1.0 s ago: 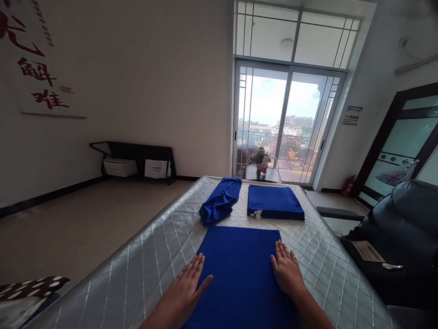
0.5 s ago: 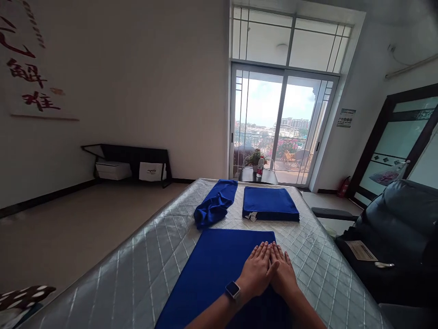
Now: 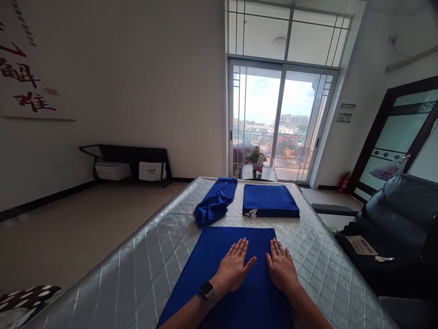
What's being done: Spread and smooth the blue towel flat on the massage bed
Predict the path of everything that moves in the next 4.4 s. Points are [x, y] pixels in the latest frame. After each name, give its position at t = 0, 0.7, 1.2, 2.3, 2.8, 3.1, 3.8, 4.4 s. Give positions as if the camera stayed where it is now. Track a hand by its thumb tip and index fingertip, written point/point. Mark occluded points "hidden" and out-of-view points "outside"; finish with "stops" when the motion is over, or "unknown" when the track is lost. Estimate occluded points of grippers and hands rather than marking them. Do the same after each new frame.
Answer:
left hand: [255, 259]/[249, 242] [238, 258]/[233, 241] [225, 250]/[220, 236] [216, 243]/[209, 232] [216, 244]/[208, 233] [216, 243]/[208, 232] [217, 244]/[208, 232] [215, 238]/[207, 229]
right hand: [268, 255]/[271, 242] [267, 255]/[271, 241] [267, 255]/[271, 242] [267, 256]/[271, 242] [267, 246]/[271, 235] [265, 241]/[269, 230] [265, 241]/[270, 230] unknown

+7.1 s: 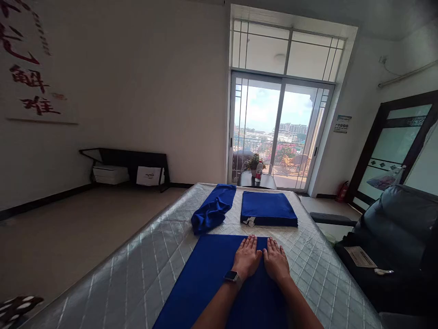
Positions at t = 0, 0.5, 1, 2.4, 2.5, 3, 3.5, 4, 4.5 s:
left hand: [259, 250]/[257, 238] [256, 250]/[253, 238] [253, 249]/[250, 238] [248, 250]/[246, 237] [248, 250]/[246, 237] [247, 250]/[246, 237] [244, 250]/[242, 237] [242, 249]/[240, 237] [234, 249]/[233, 237]

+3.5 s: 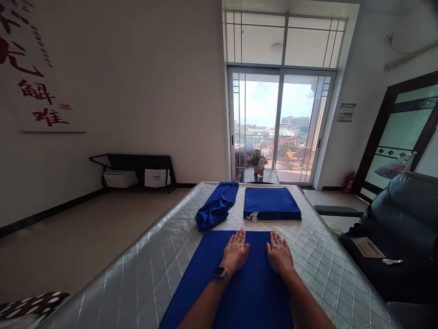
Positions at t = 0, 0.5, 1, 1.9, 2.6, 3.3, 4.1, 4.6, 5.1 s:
left hand: [247, 244]/[245, 232] [245, 244]/[243, 232] [238, 244]/[237, 232] [224, 243]/[224, 232] [212, 242]/[213, 231] [212, 242]/[212, 231] [213, 241]/[212, 230] [228, 248]/[229, 235] [273, 254]/[274, 242]

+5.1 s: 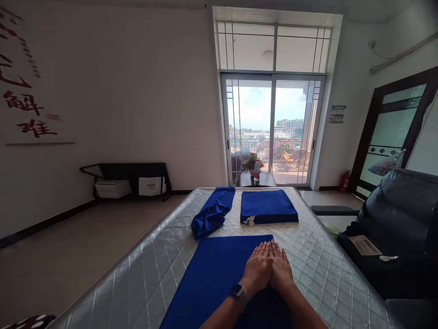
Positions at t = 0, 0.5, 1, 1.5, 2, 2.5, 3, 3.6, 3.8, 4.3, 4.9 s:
left hand: [270, 258]/[271, 245] [268, 258]/[266, 245] [267, 258]/[263, 246] [261, 258]/[255, 246] [255, 259]/[248, 245] [250, 260]/[240, 244] [249, 263]/[234, 244] [238, 264]/[226, 245] [231, 264]/[218, 245] [217, 266]/[205, 247] [216, 265]/[203, 247]
right hand: [268, 262]/[267, 245] [267, 260]/[268, 244] [267, 258]/[269, 244] [265, 257]/[270, 244] [264, 257]/[269, 243] [258, 258]/[270, 243] unknown

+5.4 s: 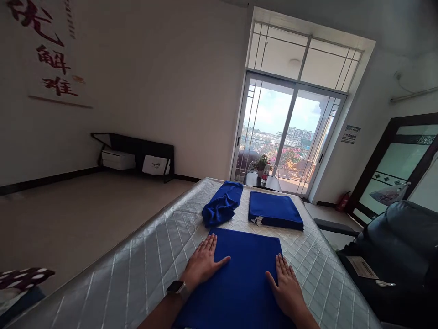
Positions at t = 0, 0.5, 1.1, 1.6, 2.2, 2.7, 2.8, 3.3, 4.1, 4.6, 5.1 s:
left hand: [229, 256]/[216, 237] [233, 255]/[219, 237] [282, 279]/[275, 260] [289, 279]/[280, 259] [286, 275]/[279, 260] [282, 274]/[274, 259] [282, 274]/[274, 259] [276, 275]/[269, 257] [263, 272]/[256, 254] [262, 274]/[255, 253] [256, 278]/[241, 251]
right hand: [267, 272]/[277, 257] [270, 272]/[278, 257] [273, 278]/[277, 259] [276, 283]/[275, 261] [277, 281]/[275, 261] [274, 277]/[274, 261] [273, 276]/[275, 260] [272, 275]/[277, 259] [271, 274]/[278, 259] [270, 275]/[278, 259] [266, 278]/[278, 258]

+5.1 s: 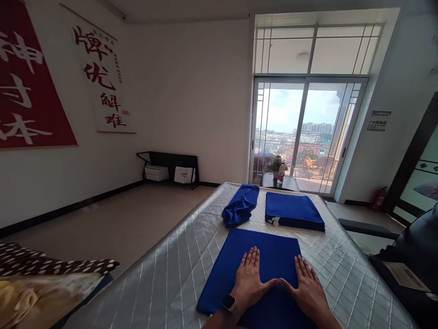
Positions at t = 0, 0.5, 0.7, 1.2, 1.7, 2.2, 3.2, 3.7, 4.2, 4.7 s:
left hand: [273, 277]/[258, 250] [267, 276]/[251, 249] [259, 274]/[245, 248] [245, 271]/[232, 246] [240, 269]/[229, 247] [240, 268]/[228, 248] [310, 315]/[306, 284] [304, 304]/[306, 285] [305, 307]/[303, 283] [299, 307]/[296, 280]

